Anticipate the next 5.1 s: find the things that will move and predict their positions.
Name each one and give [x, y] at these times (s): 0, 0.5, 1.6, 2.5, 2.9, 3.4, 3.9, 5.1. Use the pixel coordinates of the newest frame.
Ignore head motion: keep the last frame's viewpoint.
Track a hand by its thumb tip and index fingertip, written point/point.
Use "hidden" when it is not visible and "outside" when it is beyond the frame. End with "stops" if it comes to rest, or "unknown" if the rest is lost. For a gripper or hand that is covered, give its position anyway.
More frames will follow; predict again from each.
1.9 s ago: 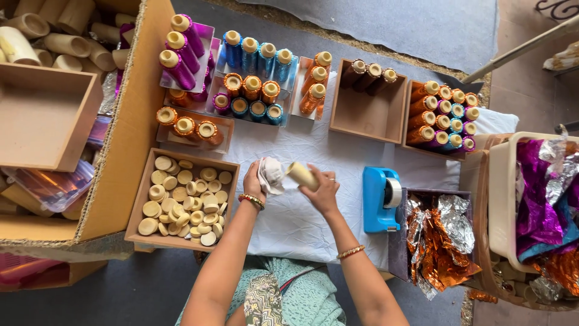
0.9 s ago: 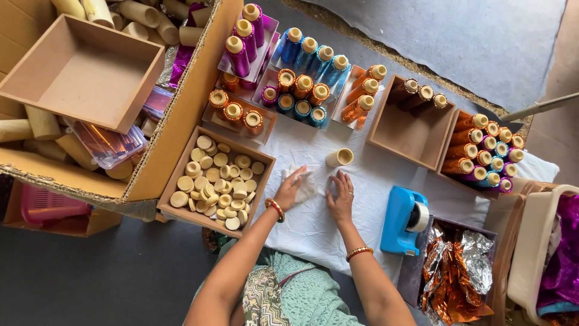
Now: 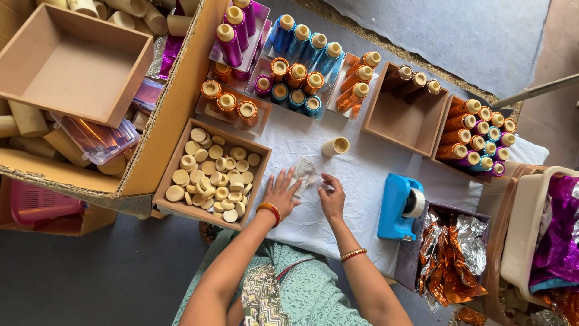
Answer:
small white cloth: [304, 174] [300, 180] [205, 189] [305, 172] [342, 193] [324, 184] [324, 183] [328, 193]
left hand: [299, 198]/[301, 174] [298, 186]/[290, 177] [195, 196]/[190, 172] [302, 176]/[309, 159] [319, 190]/[321, 181] [312, 186]/[321, 176] [316, 188]/[321, 178] [317, 188]/[322, 175]
right hand: [318, 189]/[322, 175] [308, 189]/[306, 178] [241, 184]/[236, 181] [313, 194]/[321, 170] [345, 194]/[343, 184] [317, 191]/[319, 184] [325, 191]/[320, 185] [324, 192]/[330, 187]

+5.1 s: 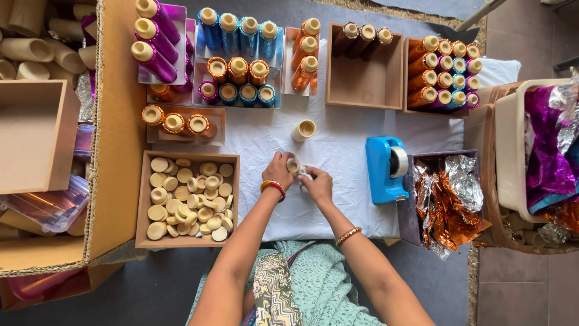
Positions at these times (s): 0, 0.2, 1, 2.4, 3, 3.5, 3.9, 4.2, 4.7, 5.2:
small white cloth: [305, 173] [303, 161] [301, 159] [306, 157] [303, 158] [306, 157] [306, 154] [305, 156] [307, 158] [279, 162]
round wooden cap: [293, 165] [293, 165] [295, 159] [298, 156] [295, 158] [297, 156] [296, 153] [296, 155] [297, 155] [271, 162]
left hand: [293, 172]/[293, 158] [294, 172]/[293, 160] [295, 160]/[295, 156] [297, 159]/[295, 156] [296, 159]/[294, 156] [297, 157]/[296, 153] [297, 155]/[295, 151] [296, 155]/[295, 151] [293, 153]/[292, 151] [274, 167]/[277, 152]
right hand: [300, 173]/[306, 167] [301, 168]/[304, 159] [302, 162]/[302, 154] [304, 160]/[303, 151] [302, 159]/[302, 150] [303, 158]/[303, 149] [303, 157]/[303, 148] [304, 157]/[304, 148] [307, 157]/[307, 149] [282, 175]/[283, 162]

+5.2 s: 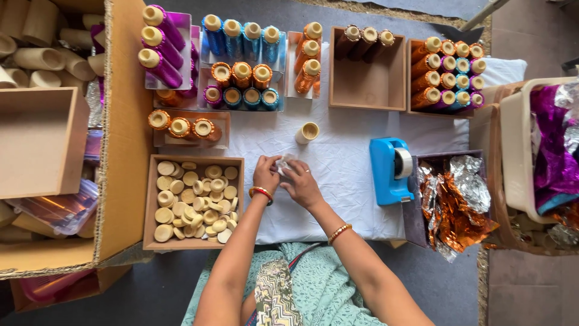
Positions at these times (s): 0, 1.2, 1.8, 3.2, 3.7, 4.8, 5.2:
small white cloth: [283, 167] [292, 171] [292, 170] [293, 167] [303, 165] [302, 168] [293, 166]
round wooden cap: [276, 168] [285, 170] [288, 169] [288, 169] [292, 168] stops
left hand: [278, 172]/[281, 157] [286, 175]/[289, 162] [286, 171]/[293, 162] [287, 171]/[292, 162] [288, 172]/[292, 162] [290, 171]/[292, 161] [295, 171]/[293, 168]
right hand: [286, 180]/[287, 167] [292, 180]/[292, 165] [297, 175]/[291, 167] [297, 171]/[293, 168] [299, 169]/[299, 163] [302, 172]/[300, 165] [295, 169]/[295, 157]

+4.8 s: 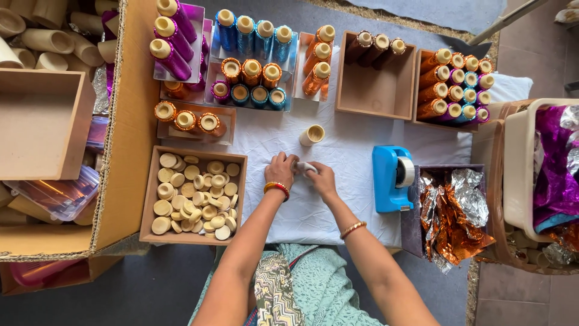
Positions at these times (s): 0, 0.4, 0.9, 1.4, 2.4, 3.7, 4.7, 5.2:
small white cloth: [307, 168] [299, 165] [303, 162] [311, 160] [307, 160] [293, 165] stops
round wooden cap: [298, 167] [299, 165] [301, 162] [303, 159] [301, 162] [288, 165] stops
left hand: [294, 169]/[297, 160] [299, 169]/[298, 167] [300, 164]/[299, 160] [305, 161]/[302, 157] [302, 162]/[302, 157] [286, 171]/[291, 157] stops
right hand: [307, 171]/[305, 164] [302, 168]/[302, 156] [307, 166]/[305, 154] [310, 163]/[309, 151] [310, 161]/[309, 152] [293, 173]/[290, 164] [296, 171]/[291, 165] [297, 170]/[290, 164]

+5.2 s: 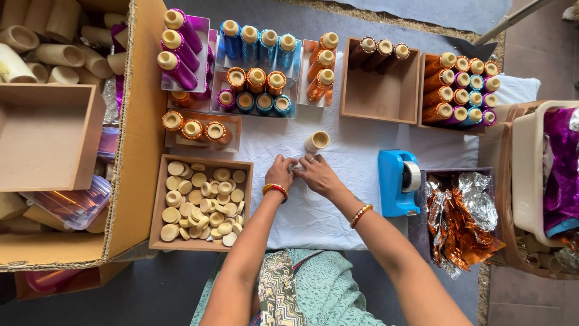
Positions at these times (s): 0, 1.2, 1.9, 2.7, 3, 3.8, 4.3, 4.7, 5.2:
small white cloth: [296, 167] [334, 162] [374, 176] stops
round wooden cap: [291, 168] [297, 154] [335, 166] stops
purple foil sheet: [562, 172] [562, 172] [562, 172] [562, 172] [562, 172] [562, 172] [562, 172] [563, 159] [575, 165]
blue foil sheet: [562, 229] [562, 229] [562, 229] [562, 229] [562, 229] [562, 229] [562, 229] outside outside
left hand: [293, 174]/[295, 162] [298, 161]/[293, 147] [304, 192]/[308, 181] [401, 204]/[386, 205] [399, 207]/[386, 208] [402, 215]/[391, 215] [397, 215]/[387, 216] stops
right hand: [303, 173]/[296, 168] [328, 185]/[333, 160] [377, 194]/[374, 184] [568, 213]/[567, 208] outside outside outside [573, 192]/outside [574, 199]/outside

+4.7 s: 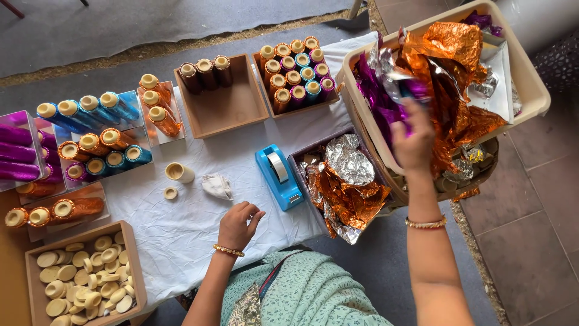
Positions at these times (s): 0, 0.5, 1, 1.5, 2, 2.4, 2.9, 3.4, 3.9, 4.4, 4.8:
purple foil sheet: [382, 100] [404, 99] [382, 97] [391, 97] [383, 111] [379, 101] [376, 100] [370, 103] [379, 92] [378, 85] [374, 100]
blue foil sheet: [412, 91] [434, 101] [410, 156] [437, 131] [419, 122] [427, 122] [429, 137] [427, 137] [405, 131] [400, 129] [435, 128]
left hand: [263, 213]/[257, 215] [263, 213]/[256, 216] [271, 211]/[264, 213] [290, 199]/[281, 199] [316, 175]/[325, 168] [341, 132]/[360, 128] [330, 141]/[357, 131] [331, 140]/[352, 133] [331, 144]/[360, 132] [330, 144]/[356, 133] [359, 125]/[352, 123]
right hand: [398, 125]/[399, 104] [414, 129]/[438, 104] [372, 135]/[370, 124] [379, 135]/[387, 111] [367, 139]/[364, 128] [380, 140]/[381, 124] [378, 136]/[374, 126] [384, 130]/[384, 124] [383, 127]/[386, 122] [392, 123]/[394, 123] [382, 125]/[386, 121]

